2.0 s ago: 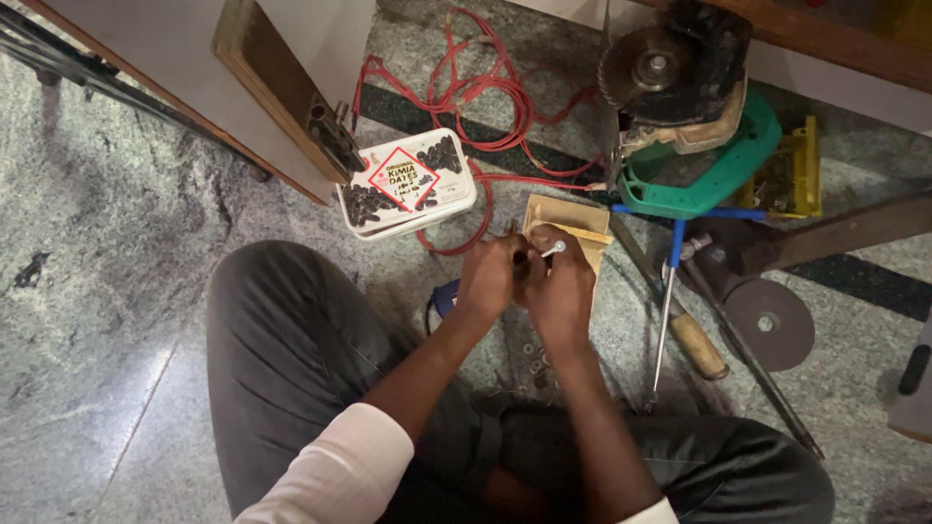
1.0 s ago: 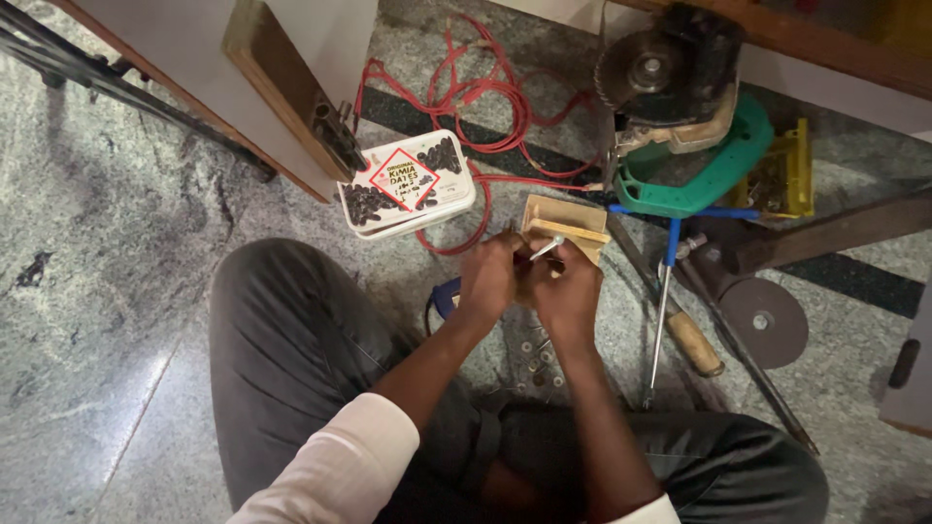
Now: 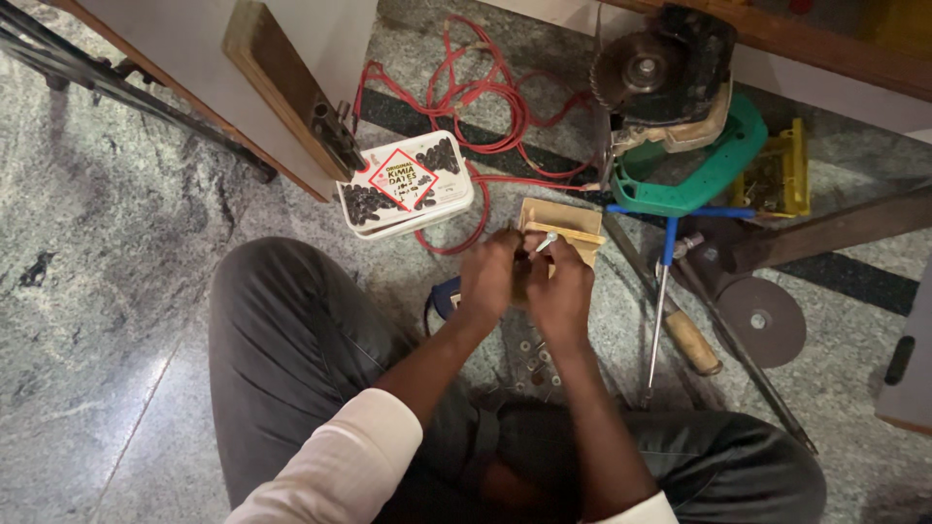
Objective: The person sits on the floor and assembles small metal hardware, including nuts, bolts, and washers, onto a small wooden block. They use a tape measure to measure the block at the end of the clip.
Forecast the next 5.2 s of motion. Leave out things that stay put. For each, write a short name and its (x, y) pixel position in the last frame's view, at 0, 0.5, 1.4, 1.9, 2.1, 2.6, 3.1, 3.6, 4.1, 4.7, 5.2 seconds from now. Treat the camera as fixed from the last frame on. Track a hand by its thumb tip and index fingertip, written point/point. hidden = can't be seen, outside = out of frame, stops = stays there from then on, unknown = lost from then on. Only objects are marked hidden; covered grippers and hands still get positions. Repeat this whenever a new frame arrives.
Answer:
long silver bolt: (545, 243) (643, 243) (630, 320) (598, 324) (595, 322) (627, 327) (609, 325) stops
small wooden block stand: (564, 233) (564, 233) (564, 233) (552, 256) (550, 247) (551, 242) (552, 234) stops
left hand: (515, 250)/(520, 244) (514, 257)/(521, 250) (531, 354)/(537, 339) (537, 336)/(536, 265) (556, 338)/(547, 263) (526, 299)/(544, 256) (509, 351)/(535, 304) (518, 328)/(524, 316) (523, 298)/(525, 299) (518, 352)/(521, 348) (535, 370)/(531, 366)
right hand: (536, 250)/(531, 237) (599, 268)/(600, 250) (620, 312)/(621, 299) (590, 311)/(589, 310) (591, 305)/(591, 307) (608, 311)/(610, 316) (587, 358)/(595, 341) (580, 356)/(588, 357) (560, 353)/(558, 342) (569, 346)/(571, 342) (595, 330)/(594, 330)

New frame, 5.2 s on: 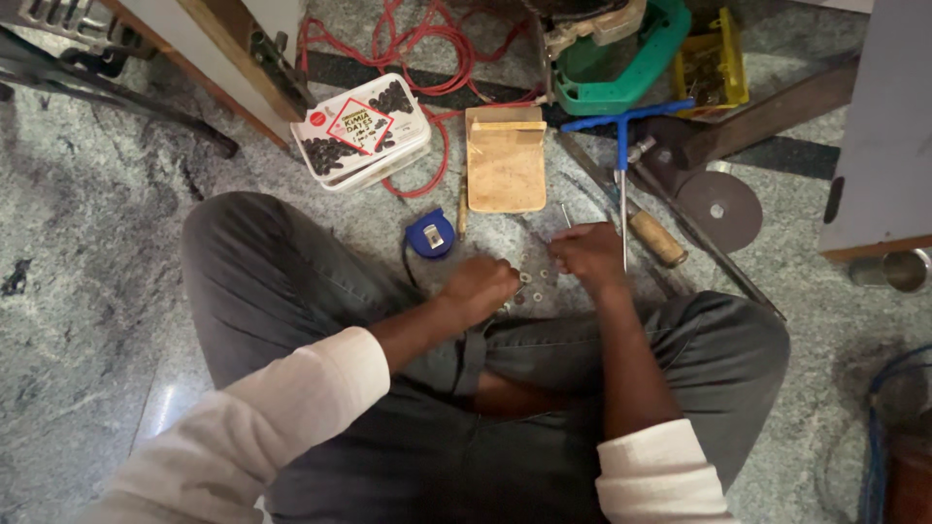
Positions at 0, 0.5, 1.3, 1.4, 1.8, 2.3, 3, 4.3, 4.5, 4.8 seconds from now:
left hand: (510, 293)/(505, 291) (506, 280)/(507, 270) (503, 259)/(508, 264) (506, 268)/(503, 275) (498, 310)/(493, 292) (502, 263)/(495, 279) (481, 303)/(483, 293) (478, 289)/(480, 284) (477, 280)/(476, 273) (494, 256)/(495, 262)
right hand: (559, 247)/(559, 249) (556, 262)/(563, 257) (528, 270)/(520, 259) (527, 270)/(520, 262) (527, 276)/(524, 279) (537, 291)/(536, 285) (529, 271)/(523, 266) (512, 292)/(525, 293) (506, 312)/(527, 298) (512, 292)/(538, 287)

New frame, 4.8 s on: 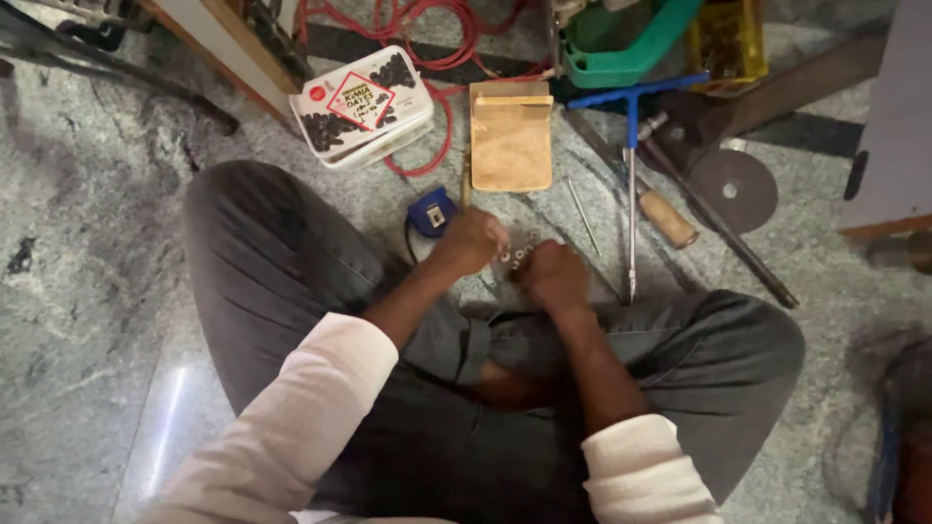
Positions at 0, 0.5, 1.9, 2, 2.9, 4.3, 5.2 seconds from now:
bunch of small screws: hidden hidden (494, 223) (491, 224) (468, 203) (482, 215) hidden
left hand: (496, 239)/(496, 245) (490, 287)/(488, 288) (494, 196)/(499, 206) (490, 193)/(497, 207) (463, 170)/(471, 186) (477, 189)/(492, 202) (463, 185)/(466, 203)
right hand: (513, 276)/(540, 271) (537, 273)/(548, 271) (511, 233)/(511, 227) (511, 223)/(510, 218) (535, 253)/(530, 245) (530, 213)/(535, 207) (509, 238)/(514, 233)

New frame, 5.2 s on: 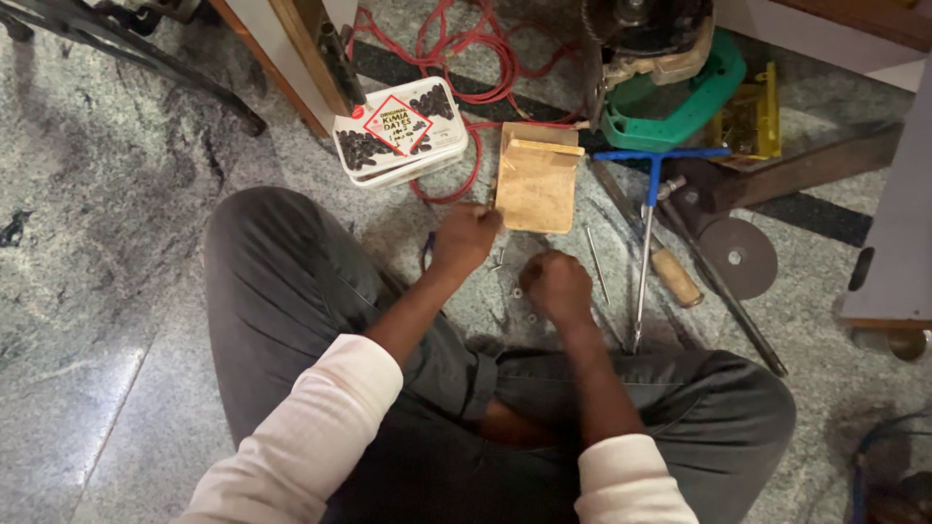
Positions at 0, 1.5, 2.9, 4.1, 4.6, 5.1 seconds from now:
bunch of small screws: hidden (466, 219) (478, 228) (525, 247) (531, 255) (532, 260)
left hand: (497, 216)/(496, 232) (460, 183)/(482, 200) (472, 197)/(480, 206) (527, 220)/(553, 224) (545, 231)/(553, 239) (549, 243)/(565, 241)
right hand: (536, 274)/(541, 270) (513, 262)/(534, 263) (513, 261)/(518, 271) (606, 263)/(603, 258) (563, 282)/(564, 267) (580, 254)/(579, 249)

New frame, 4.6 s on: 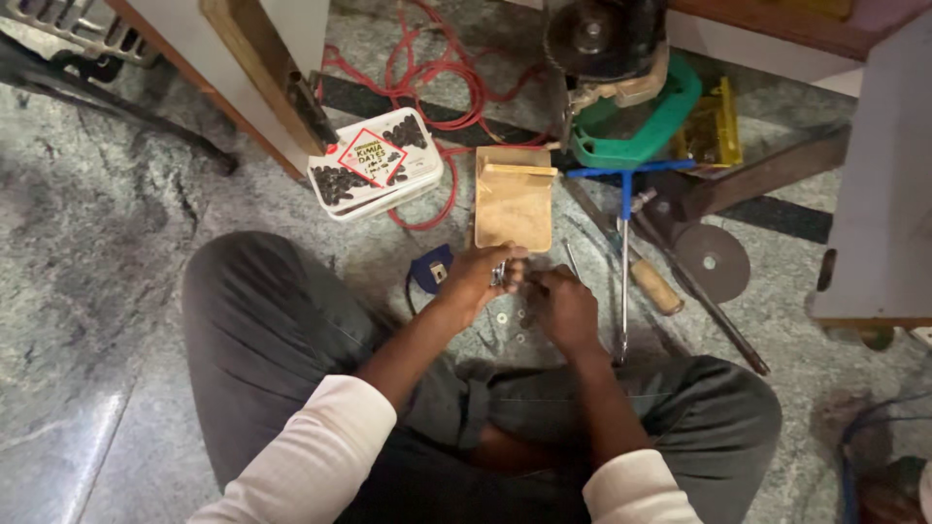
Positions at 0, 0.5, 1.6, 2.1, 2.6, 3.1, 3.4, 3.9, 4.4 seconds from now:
bunch of small screws: (499, 274) (501, 278) (501, 280) (492, 271) (484, 264) (487, 260) (492, 262) hidden hidden
small metal washer: hidden (543, 261) (533, 254) (527, 263) (539, 231) (508, 225) stops
left hand: (510, 249)/(519, 255) (516, 260)/(531, 256) (517, 259)/(525, 252) (523, 259)/(525, 257) (494, 239)/(502, 241) (493, 236)/(507, 231) (500, 240)/(508, 235) (513, 260)/(520, 249) (515, 253)/(519, 252)
right hand: (534, 296)/(533, 280) (547, 267)/(546, 262) (544, 256)/(542, 248) (533, 260)/(529, 256) (533, 231)/(529, 221) (552, 255)/(545, 249) (533, 294)/(532, 283) (546, 258)/(540, 251) (544, 255)/(541, 250)

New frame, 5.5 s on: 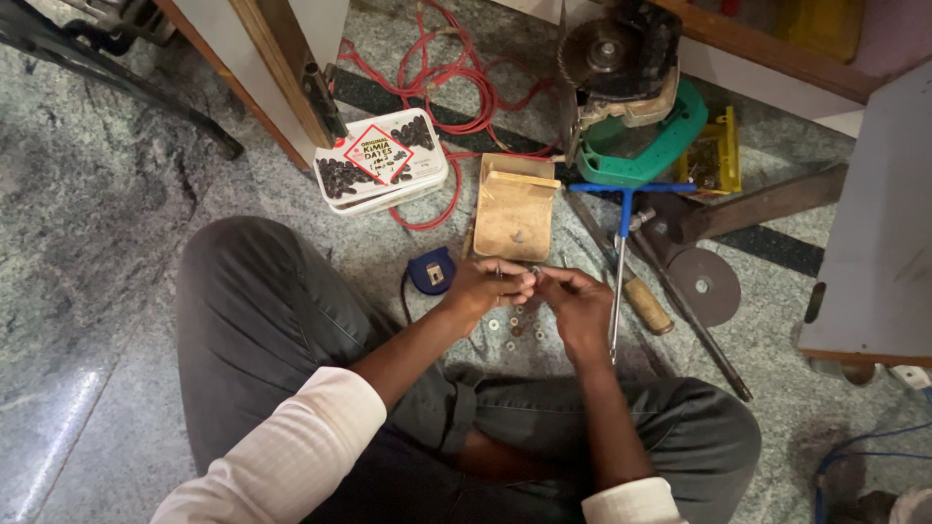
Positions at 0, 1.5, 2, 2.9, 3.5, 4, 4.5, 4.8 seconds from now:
bunch of small screws: hidden (497, 278) hidden hidden hidden (512, 289) (502, 293) (512, 292)
small metal washer: (534, 271) (528, 240) stops
small metal washer: hidden hidden (537, 281) (535, 277) (535, 270) (551, 232) (507, 228) (507, 228)
left hand: (526, 278)/(527, 276) (506, 251)/(524, 257) (531, 272)/(527, 278) (531, 282)/(533, 272) (524, 272)/(530, 272) (511, 268)/(525, 271) (518, 267)/(523, 276) (526, 267)/(525, 280)
right hand: (544, 277)/(544, 270) (544, 307)/(543, 300) (547, 285)/(541, 282) (549, 278)/(545, 274) (543, 261)/(536, 255) (532, 238)/(531, 230) (544, 311)/(542, 300) (544, 304)/(540, 295)

